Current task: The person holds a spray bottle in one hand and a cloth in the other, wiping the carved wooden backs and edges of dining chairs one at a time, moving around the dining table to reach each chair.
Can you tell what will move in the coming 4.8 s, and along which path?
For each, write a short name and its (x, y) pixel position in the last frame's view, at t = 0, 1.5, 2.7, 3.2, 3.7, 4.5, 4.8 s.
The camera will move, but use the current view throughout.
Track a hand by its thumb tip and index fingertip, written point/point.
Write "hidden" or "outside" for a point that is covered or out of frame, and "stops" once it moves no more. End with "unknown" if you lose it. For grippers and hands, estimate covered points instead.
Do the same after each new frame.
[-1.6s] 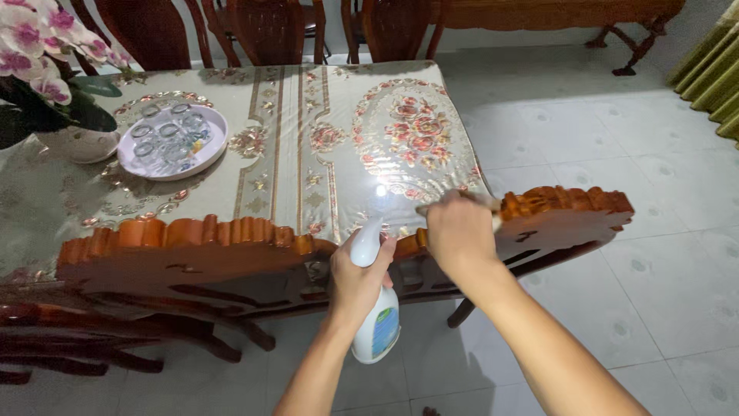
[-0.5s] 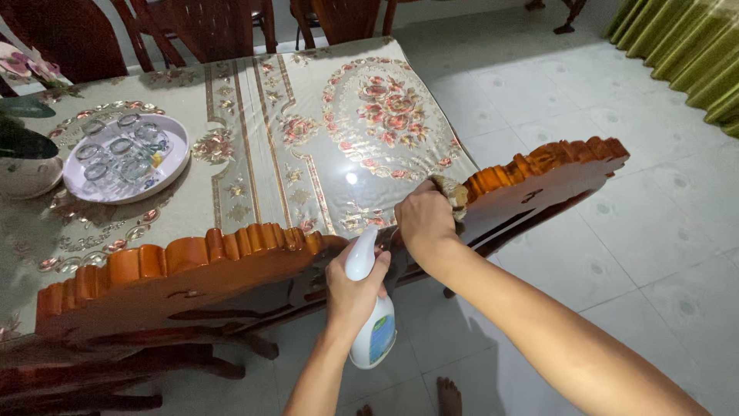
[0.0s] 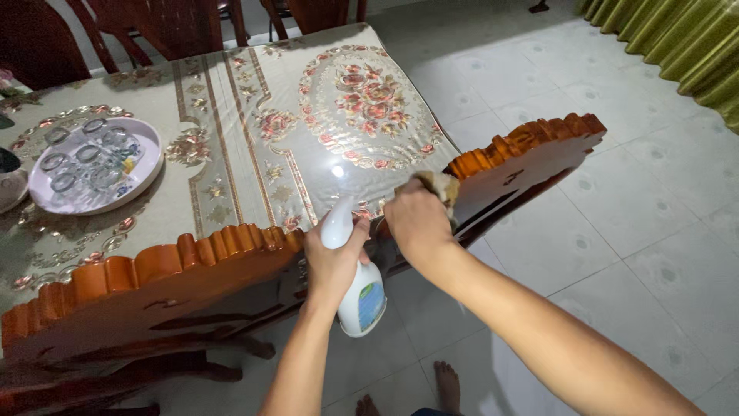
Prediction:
white spray bottle: (356, 281) (348, 303) (381, 285) (389, 292) (378, 292) (349, 312) (342, 314)
beige and brown cloth: (438, 190) (380, 217) (424, 210) (459, 200) (451, 209) (403, 206) (415, 216)
left hand: (366, 220)/(363, 225) (350, 248)/(346, 246) (390, 233)/(384, 234) (412, 234)/(405, 234) (407, 233)/(396, 232) (365, 250)/(362, 254) (358, 252)/(353, 257)
right hand: (407, 217)/(409, 216) (374, 240)/(362, 222) (423, 236)/(418, 220) (461, 211)/(466, 203) (449, 199)/(443, 181) (391, 233)/(399, 220) (392, 244)/(398, 225)

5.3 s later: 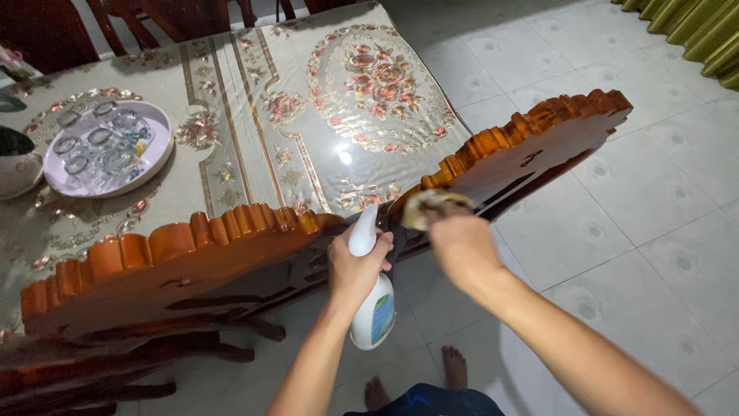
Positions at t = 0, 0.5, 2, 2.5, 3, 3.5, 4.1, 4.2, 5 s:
white spray bottle: (371, 289) (386, 257) (376, 292) (374, 279) (372, 267) (362, 264) (354, 279) (352, 281) (337, 297)
beige and brown cloth: (432, 208) (445, 217) (421, 219) (420, 222) (406, 234) (410, 221) (391, 225) (396, 219) (377, 224)
left hand: (389, 235)/(384, 238) (414, 202)/(407, 195) (388, 245)/(383, 245) (386, 231)/(381, 234) (382, 223)/(376, 227) (370, 220)/(366, 223) (364, 235)/(357, 238) (363, 237)/(357, 239) (346, 247)/(342, 250)
right hand: (440, 235)/(435, 218) (448, 207)/(453, 204) (406, 224)/(416, 213) (412, 230)/(407, 223) (408, 232)/(401, 218) (405, 228)/(396, 202) (407, 222)/(386, 211) (416, 216)/(399, 205) (380, 260)/(382, 241)

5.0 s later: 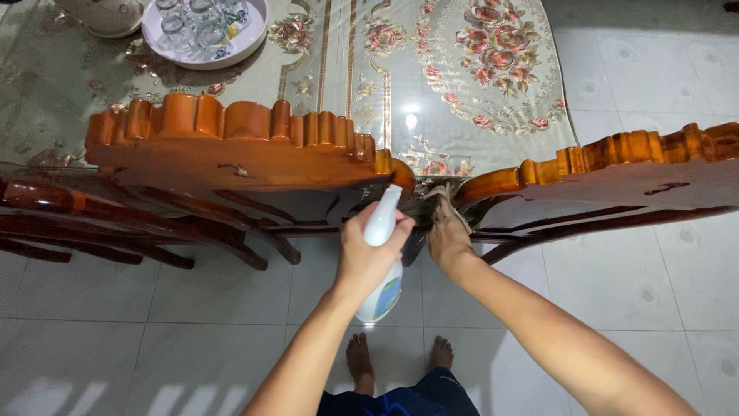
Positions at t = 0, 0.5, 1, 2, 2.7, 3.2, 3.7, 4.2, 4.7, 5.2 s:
white spray bottle: (381, 269) (414, 260) (413, 278) (423, 294) (456, 252) (430, 242) (430, 249) (477, 263) (571, 273) (681, 287)
beige and brown cloth: (441, 206) (469, 175) (440, 213) (443, 213) (516, 231) (463, 220) (473, 209) (662, 234) (737, 211) outside
left hand: (411, 221)/(404, 222) (430, 211)/(422, 213) (408, 232)/(403, 238) (420, 242)/(416, 244) (475, 203)/(468, 206) (450, 209)/(450, 198) (451, 212)/(454, 200) (504, 226)/(509, 219) (605, 244)/(613, 238) outside/(718, 252)
right hand: (430, 244)/(438, 226) (469, 224)/(466, 202) (452, 237)/(437, 226) (462, 244)/(451, 233) (521, 218)/(512, 212) (460, 212)/(452, 198) (488, 209)/(469, 192) (662, 235)/(664, 213) outside/(733, 199) outside

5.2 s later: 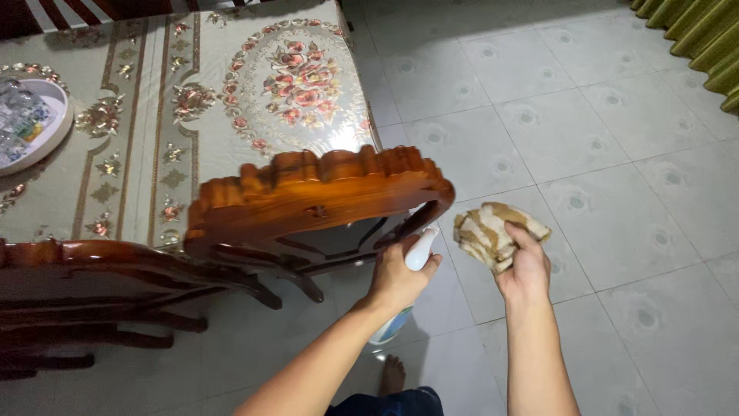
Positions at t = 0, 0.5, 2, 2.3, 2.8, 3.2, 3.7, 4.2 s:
white spray bottle: (398, 297) (418, 287) (431, 273) (428, 270) (408, 270) (405, 273) (404, 274) (390, 296)
beige and brown cloth: (497, 233) (518, 232) (468, 192) (441, 192) (425, 173) (427, 179) (407, 227) (436, 192)
left hand: (439, 257)/(429, 253) (447, 243)/(433, 233) (462, 225)/(447, 221) (451, 231)/(436, 228) (418, 232)/(410, 233) (413, 234)/(405, 233) (409, 240)/(402, 238) (398, 257)/(392, 259)
right hand: (511, 226)/(507, 216) (530, 224)/(524, 213) (476, 177)/(460, 180) (444, 182)/(438, 188) (436, 199)/(432, 164) (439, 205)/(423, 178) (405, 200)/(390, 203) (447, 182)/(432, 192)

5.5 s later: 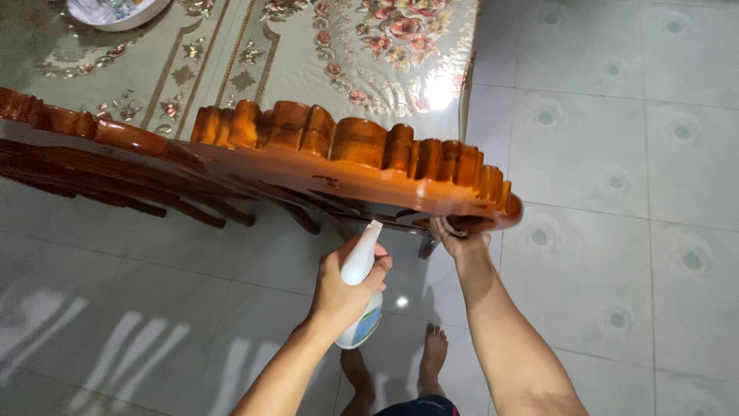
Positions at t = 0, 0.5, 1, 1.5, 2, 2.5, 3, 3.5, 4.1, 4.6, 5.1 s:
white spray bottle: (359, 296) (378, 292) (392, 285) (401, 283) (409, 290) (408, 303) (376, 300) (382, 311) (329, 326) (315, 350) (310, 339)
beige and brown cloth: (455, 228) (502, 226) (479, 233) (505, 199) (519, 219) (462, 236) (468, 231) (508, 216) (509, 194) (488, 213) (484, 211)
carved wooden dining chair: (341, 192) (341, 192) (341, 192) (341, 192) (341, 192) (341, 192) (341, 192) (341, 192) (341, 192) (341, 192) (324, 200)
left hand: (388, 262)/(383, 258) (402, 253)/(395, 250) (416, 247)/(409, 243) (418, 241)/(414, 236) (427, 249)/(420, 242) (417, 263)/(410, 261) (382, 262)/(378, 260) (405, 267)/(398, 261) (347, 274)/(344, 266) (333, 296)/(329, 286) (354, 270)/(344, 258)
right hand: (477, 208)/(453, 194) (513, 197)/(492, 203) (494, 202)/(471, 209) (519, 215)/(495, 221) (533, 218)/(507, 220) (470, 205)/(449, 212) (482, 203)/(465, 196) (497, 235)/(527, 187) (491, 216)/(517, 170) (479, 232)/(482, 192) (489, 237)/(486, 189)

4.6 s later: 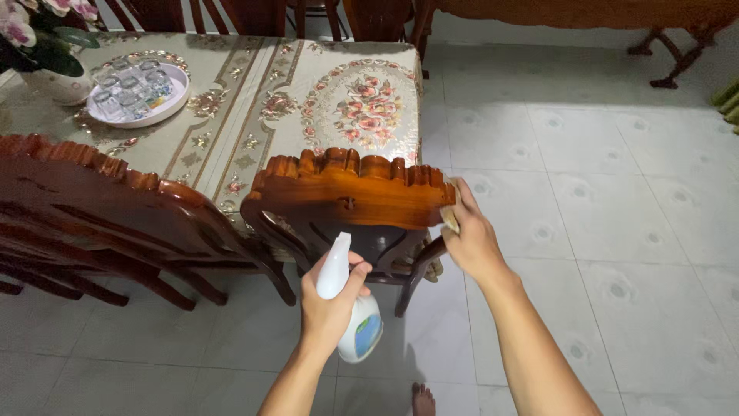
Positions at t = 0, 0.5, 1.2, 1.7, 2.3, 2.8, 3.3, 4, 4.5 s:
white spray bottle: (354, 309) (367, 268) (395, 226) (405, 273) outside outside outside outside outside
beige and brown cloth: (450, 215) (448, 215) (451, 218) (429, 225) (391, 391) outside (251, 354) (192, 381) outside
carved wooden dining chair: (346, 220) (343, 217) (338, 216) (345, 255) (328, 375) (306, 409) (299, 396) (321, 384) (321, 384)
left hand: (365, 267)/(360, 263) (390, 221)/(386, 211) (407, 169)/(387, 149) (400, 233)/(384, 204) outside outside outside (137, 414)/outside outside
right hand: (447, 227)/(444, 203) (454, 232)/(446, 202) (452, 215)/(440, 190) (426, 224)/(398, 221) (408, 405)/(391, 409) outside (250, 365)/(241, 380) (206, 394)/(165, 377) outside

